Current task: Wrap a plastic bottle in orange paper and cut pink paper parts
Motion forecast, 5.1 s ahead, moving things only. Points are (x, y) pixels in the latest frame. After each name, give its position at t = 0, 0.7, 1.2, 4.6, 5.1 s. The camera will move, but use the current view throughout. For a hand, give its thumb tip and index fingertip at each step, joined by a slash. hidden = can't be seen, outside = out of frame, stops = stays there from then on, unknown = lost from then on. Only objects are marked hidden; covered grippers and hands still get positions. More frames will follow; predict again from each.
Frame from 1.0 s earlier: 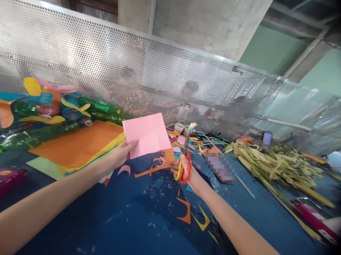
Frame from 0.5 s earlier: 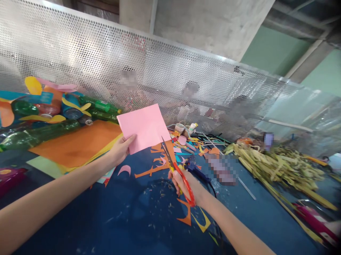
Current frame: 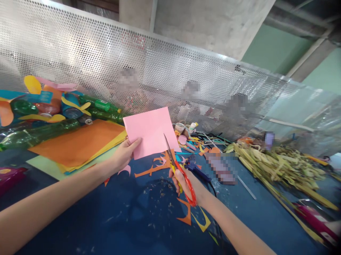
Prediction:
pink paper sheet: (151, 132) (151, 132) (151, 132) (159, 140) (160, 140)
left hand: (143, 139)/(146, 137) (143, 139)/(146, 138) (142, 139)/(146, 138) (149, 146)/(153, 144) (149, 146)/(153, 143)

